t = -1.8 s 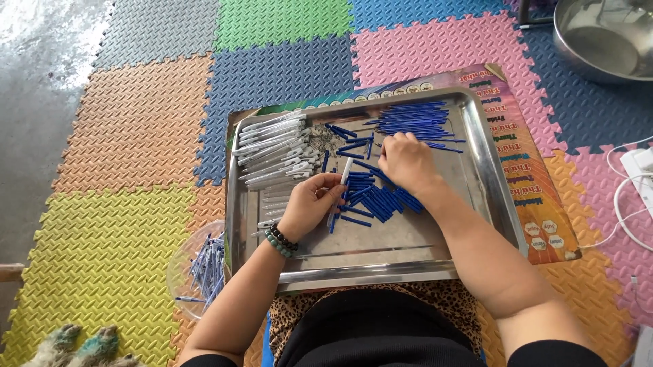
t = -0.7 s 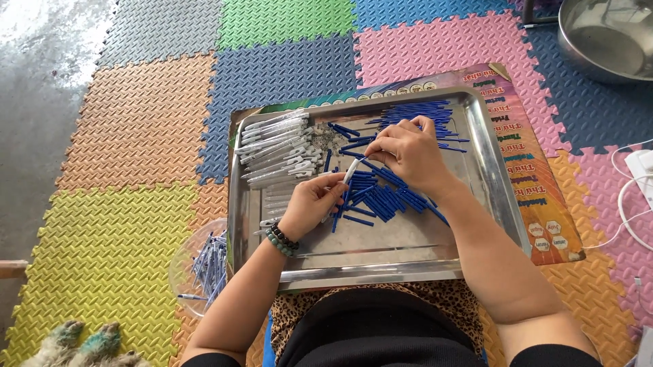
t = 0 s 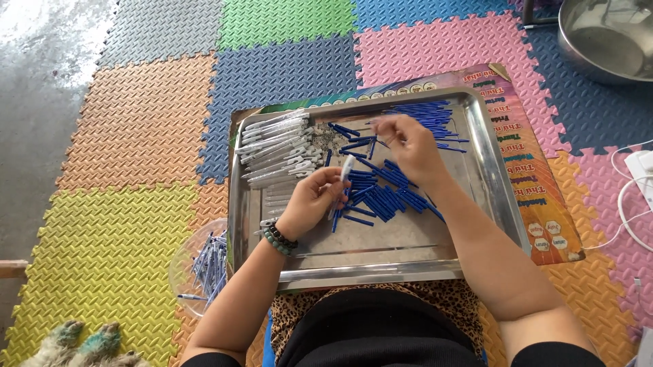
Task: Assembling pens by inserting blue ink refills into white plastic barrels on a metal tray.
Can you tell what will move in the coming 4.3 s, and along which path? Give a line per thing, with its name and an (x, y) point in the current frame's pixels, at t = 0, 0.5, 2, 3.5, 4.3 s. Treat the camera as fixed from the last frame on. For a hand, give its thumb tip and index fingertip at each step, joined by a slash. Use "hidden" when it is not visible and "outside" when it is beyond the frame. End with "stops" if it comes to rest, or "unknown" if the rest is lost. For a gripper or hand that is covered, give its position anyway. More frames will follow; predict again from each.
left hand: (340, 182)/(346, 170) (335, 179)/(339, 168) (340, 185)/(346, 173) (339, 184)/(344, 174) (192, 250)/(187, 248)
right hand: (377, 132)/(373, 134) (372, 151)/(371, 144) (368, 146)/(366, 140) (367, 150)/(363, 148) (372, 145)/(370, 146)

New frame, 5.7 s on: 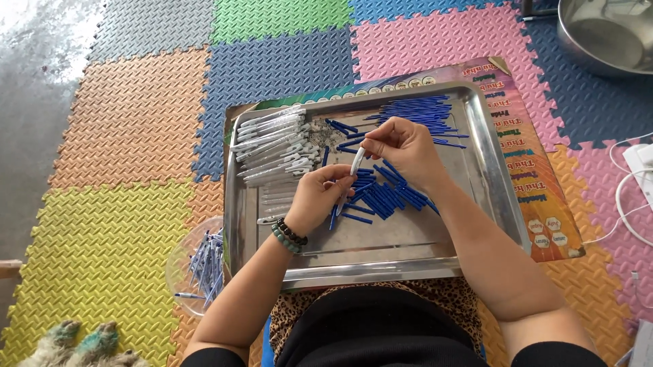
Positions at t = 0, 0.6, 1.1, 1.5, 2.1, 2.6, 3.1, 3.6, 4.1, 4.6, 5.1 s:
white pen barrel: (351, 174) (349, 176) (347, 175) (348, 176) (353, 180) (348, 176) (345, 177) (349, 176) (350, 182) (324, 192) (347, 178)
thin blue ink refill: hidden (409, 146) (390, 131) (377, 145) (372, 155) hidden hidden hidden (387, 128) (401, 118) (391, 122)
short blue pen tube: hidden hidden hidden hidden hidden hidden (361, 144) (360, 135) (409, 93) (432, 80) (421, 83)
left hand: (350, 180)/(353, 170) (348, 181)/(352, 172) (345, 182)/(349, 173) (344, 183)/(349, 175) (348, 187)/(353, 178) (344, 183)/(351, 173) (343, 179)/(349, 172) (346, 179)/(350, 172) (349, 185)/(350, 166) (332, 176)/(344, 173) (348, 186)/(354, 171)
right hand: (367, 144)/(368, 138) (415, 146)/(414, 146) (399, 137)/(391, 133) (383, 142)/(380, 143) (375, 149)/(370, 151) (410, 143)/(409, 141) (371, 143)/(369, 142) (364, 141)/(365, 136) (414, 99)/(416, 93) (432, 92)/(437, 84) (423, 96)/(427, 87)

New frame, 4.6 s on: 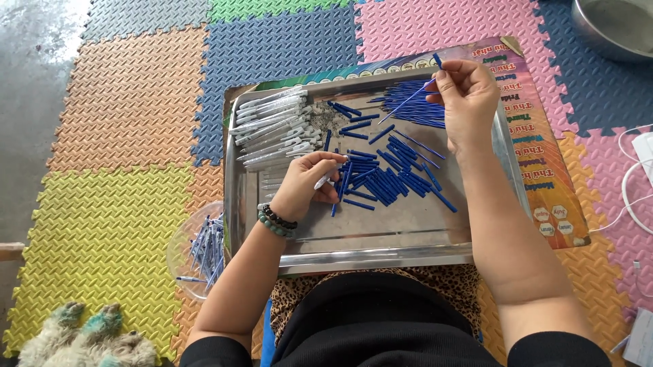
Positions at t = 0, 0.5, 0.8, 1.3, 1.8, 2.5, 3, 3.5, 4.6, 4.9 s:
white pen barrel: (324, 179) (348, 165) stops
thin blue ink refill: (405, 102) (395, 107) (395, 108) (369, 130) hidden hidden hidden hidden hidden hidden
short blue pen tube: (438, 61) (426, 64) (425, 64) (368, 118) (369, 117) (373, 138) stops
left hand: (333, 164)/(345, 160) (349, 173)/(355, 158) (346, 172)/(353, 156) (345, 166)/(350, 152) stops
right hand: (438, 74)/(443, 65) (428, 78)/(433, 68) (427, 77)/(433, 68) (375, 123)/(375, 116) (382, 110)/(378, 111) (375, 126)/(375, 126) (375, 138)/(370, 126) (381, 128)/(382, 134) (380, 131)/(381, 129) (382, 132)/(384, 129)

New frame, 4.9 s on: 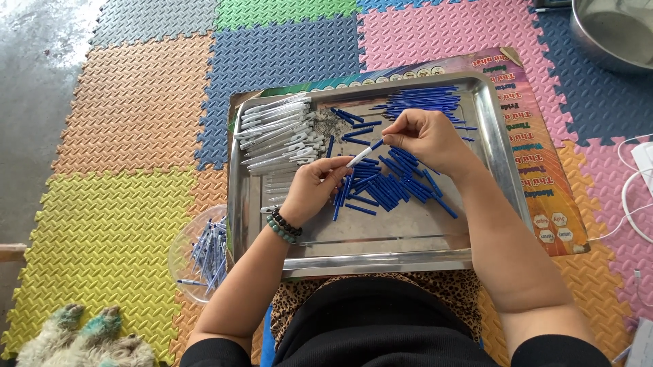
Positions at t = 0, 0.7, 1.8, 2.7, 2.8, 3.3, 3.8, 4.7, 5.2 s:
white pen barrel: hidden hidden hidden (289, 205) (289, 205) (289, 208) (290, 179) (349, 163) (347, 167)
left hand: (342, 171)/(350, 159) (337, 166)/(347, 158) (337, 170)/(345, 160) (191, 262)/(195, 254) (188, 255)/(189, 250) (269, 217)/(267, 208) (293, 180)/(284, 169) (359, 163)/(357, 149) (357, 162)/(356, 147)
right hand: (385, 139)/(386, 136) (384, 138)/(384, 139) (380, 137)/(380, 146) (377, 138)/(381, 137) (376, 138)/(380, 138) (379, 130)/(381, 123) (380, 129)/(381, 121) (367, 141)/(371, 135) (366, 140)/(366, 136)

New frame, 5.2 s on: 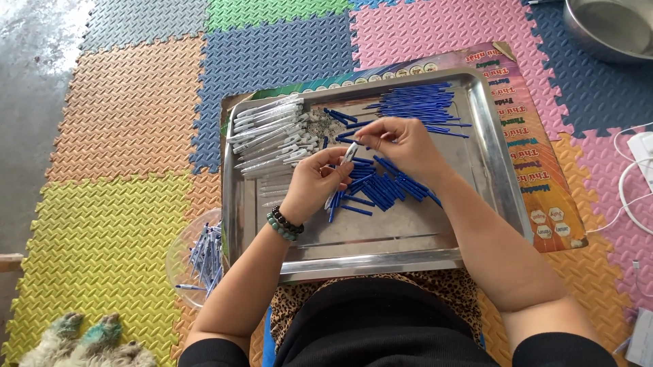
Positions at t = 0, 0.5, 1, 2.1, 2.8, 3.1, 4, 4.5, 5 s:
thin blue ink refill: hidden (419, 156) (372, 140) hidden hidden hidden hidden hidden hidden
short blue pen tube: hidden (380, 145) (380, 145) (363, 137) (363, 144) (362, 147) (373, 131) (370, 135) hidden
left hand: (351, 164)/(350, 150) (342, 165)/(341, 148) (340, 170)/(341, 152) (339, 173)/(340, 152) (339, 176)/(344, 156) (341, 176)/(343, 157) (344, 178)/(349, 164) stops
right hand: (359, 142)/(359, 138) (419, 153)/(419, 153) (381, 137)/(378, 137) (376, 133)/(373, 134) (369, 132)/(371, 131) (366, 140)/(369, 136) (380, 123)/(379, 116) (375, 127)/(375, 128) (369, 135)/(373, 139)

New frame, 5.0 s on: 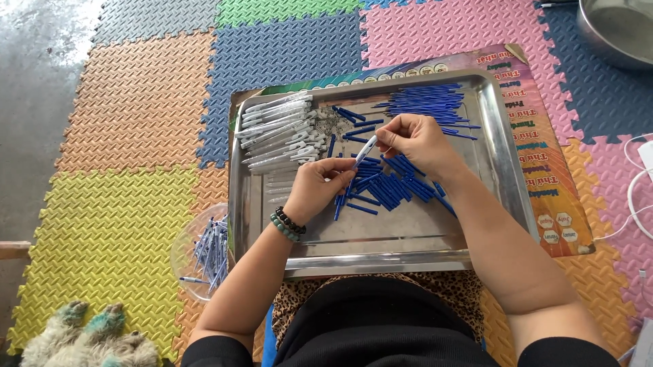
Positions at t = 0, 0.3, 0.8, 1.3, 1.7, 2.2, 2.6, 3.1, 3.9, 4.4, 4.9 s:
white pen barrel: (357, 162) (358, 163) (359, 163) (360, 164) (361, 164) (198, 187) hidden hidden hidden hidden hidden
white pen barrel: hidden hidden hidden hidden hidden (301, 199) (301, 199) (301, 199) (303, 199) (357, 159) (349, 159)
left hand: (349, 177)/(352, 163) (352, 180)/(355, 165) (355, 178)/(357, 165) (355, 180)/(357, 166) (355, 179)/(357, 166) (197, 204)/(197, 191) (194, 265)/(190, 259) (289, 202)/(293, 189) (290, 189)/(297, 182) (350, 167)/(359, 154) (342, 171)/(349, 155)
right hand: (377, 133)/(381, 137) (378, 131)/(382, 139) (378, 129)/(383, 143) (379, 124)/(388, 149) (381, 122)/(389, 151) (372, 135)/(368, 133) (374, 138)/(376, 137) (375, 148)/(382, 144) (387, 121)/(387, 116) (388, 122)/(391, 115) (372, 135)/(372, 132)

